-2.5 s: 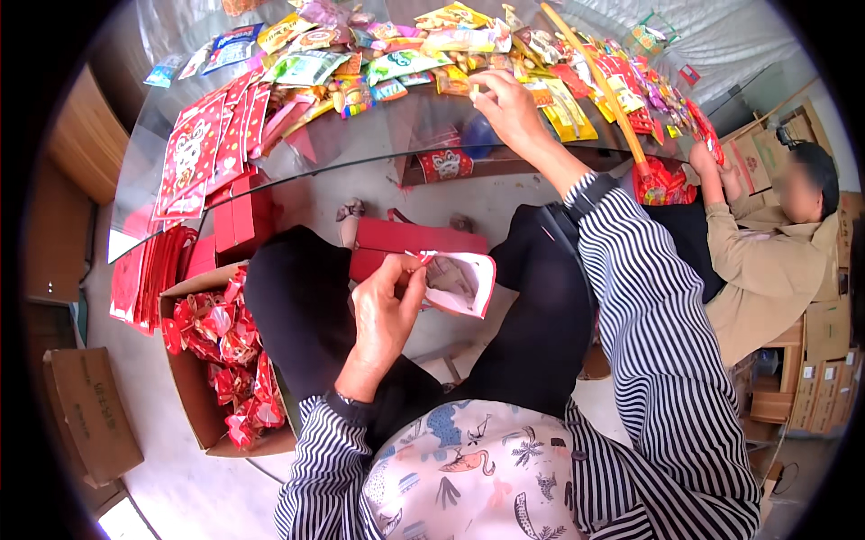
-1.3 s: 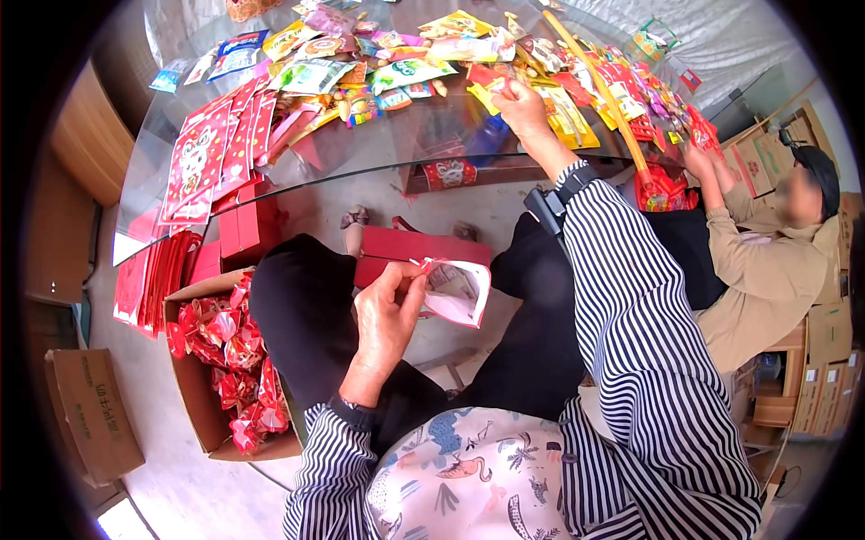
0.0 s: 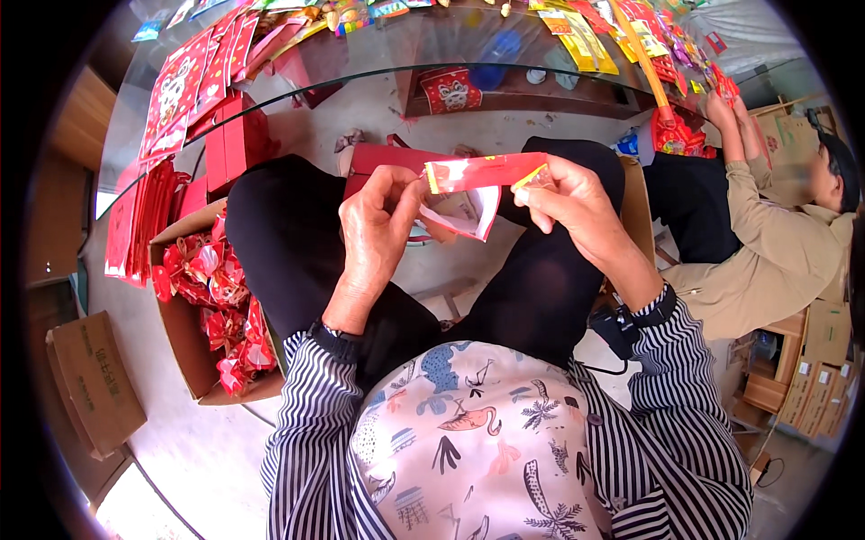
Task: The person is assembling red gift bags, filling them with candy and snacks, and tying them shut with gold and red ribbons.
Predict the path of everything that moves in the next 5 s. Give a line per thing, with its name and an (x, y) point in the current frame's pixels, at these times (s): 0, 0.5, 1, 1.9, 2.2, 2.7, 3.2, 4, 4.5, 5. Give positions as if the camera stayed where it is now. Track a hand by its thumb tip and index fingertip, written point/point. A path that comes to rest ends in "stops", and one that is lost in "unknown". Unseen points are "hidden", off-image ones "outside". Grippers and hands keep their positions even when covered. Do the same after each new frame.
red drawstring gift bag with gold ribbon: (459, 212) (459, 205) (458, 205) (457, 204) (452, 185) (451, 177) (451, 173) (453, 151) (450, 148) (437, 157)
long red snack packet: (484, 171) (455, 199) (449, 210) hidden hidden hidden hidden hidden hidden hidden
small yellow snack packet: (531, 178) (495, 189) hidden hidden hidden hidden hidden hidden hidden hidden
left hand: (418, 182)/(413, 179) (423, 183)/(419, 182) (422, 183)/(418, 181) (391, 211)/(437, 174) (408, 208)/(458, 176) (396, 174)/(406, 164) (404, 167)/(412, 160) (427, 191)/(427, 194) (454, 180)/(477, 202) (429, 166)/(447, 174)
right hand: (521, 187)/(512, 182) (506, 207)/(501, 178) (493, 196)/(510, 186) (478, 147)/(474, 143) (472, 131)/(463, 130) (506, 140)/(498, 144) (458, 196)/(441, 199) (461, 190)/(444, 204) (456, 198)/(440, 221) (435, 239)/(427, 241)

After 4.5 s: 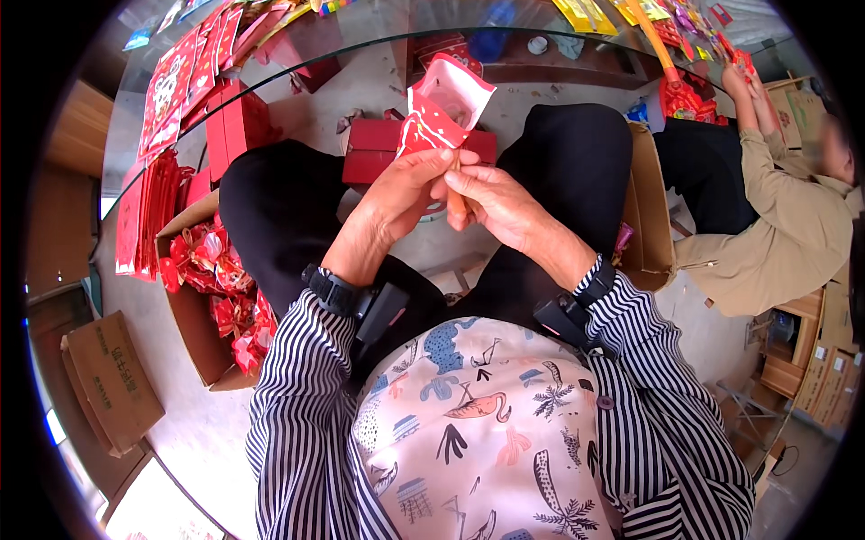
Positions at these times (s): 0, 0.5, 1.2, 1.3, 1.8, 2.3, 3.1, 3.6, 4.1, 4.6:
red drawstring gift bag with gold ribbon: (442, 115) (431, 126) (423, 137) (420, 149) (416, 143) (417, 144) (422, 133) (419, 130) stops
left hand: (447, 147)/(474, 169) (422, 136)/(442, 143) (420, 146)/(440, 151) (422, 157)/(440, 160) (420, 152)/(439, 158) (422, 152)/(438, 156) (412, 137)/(409, 128) (410, 132)/(412, 126) (400, 106)/(410, 104) (406, 115)/(418, 106)
right hand: (451, 166)/(437, 190) (433, 210)/(426, 213) (425, 221)/(430, 240) (423, 242)/(434, 258) (428, 174)/(416, 183) (426, 190)/(423, 201) (439, 125)/(432, 125) (443, 118)/(436, 115) (445, 97)/(434, 93) (426, 114)/(416, 96)

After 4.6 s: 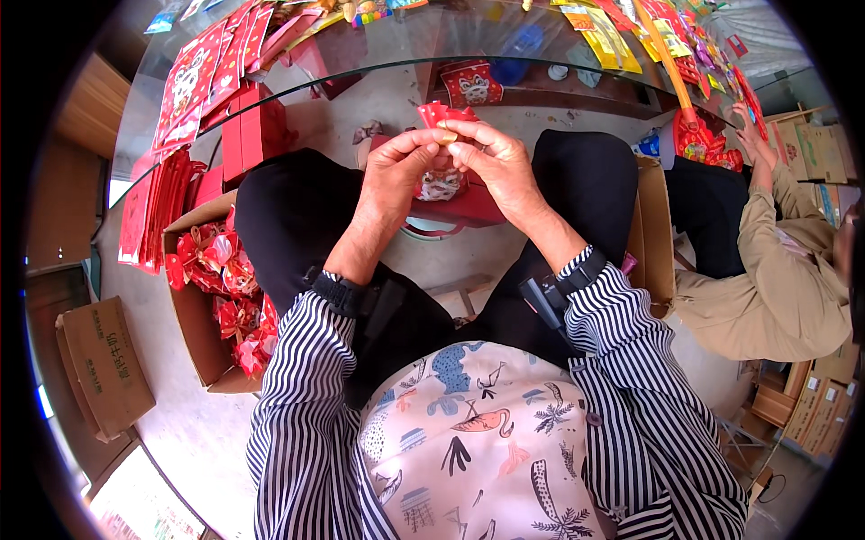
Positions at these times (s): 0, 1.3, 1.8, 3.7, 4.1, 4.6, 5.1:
left hand: (433, 141)/(445, 132) (436, 144)/(433, 143) (446, 165)/(443, 154) (408, 137)/(415, 137) (410, 140)/(414, 138) (420, 146)/(420, 148) (421, 139)/(422, 143)
right hand: (453, 142)/(444, 122) (449, 142)/(455, 142) (456, 151)/(462, 148) (455, 180)/(467, 174) (465, 166)/(466, 164) (459, 167)/(465, 161) (457, 176)/(459, 176)

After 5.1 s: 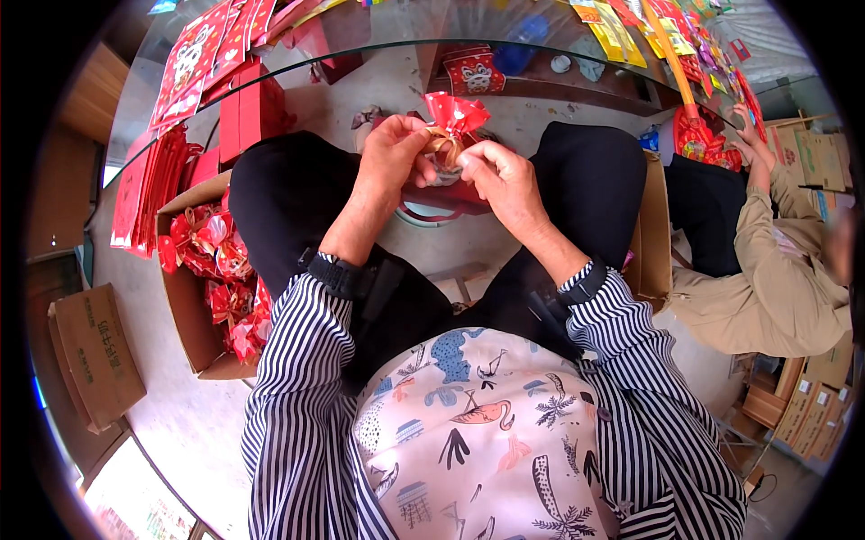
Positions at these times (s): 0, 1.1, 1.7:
right hand: (462, 160)/(465, 160) (472, 152)/(478, 146) (469, 148)/(474, 149)

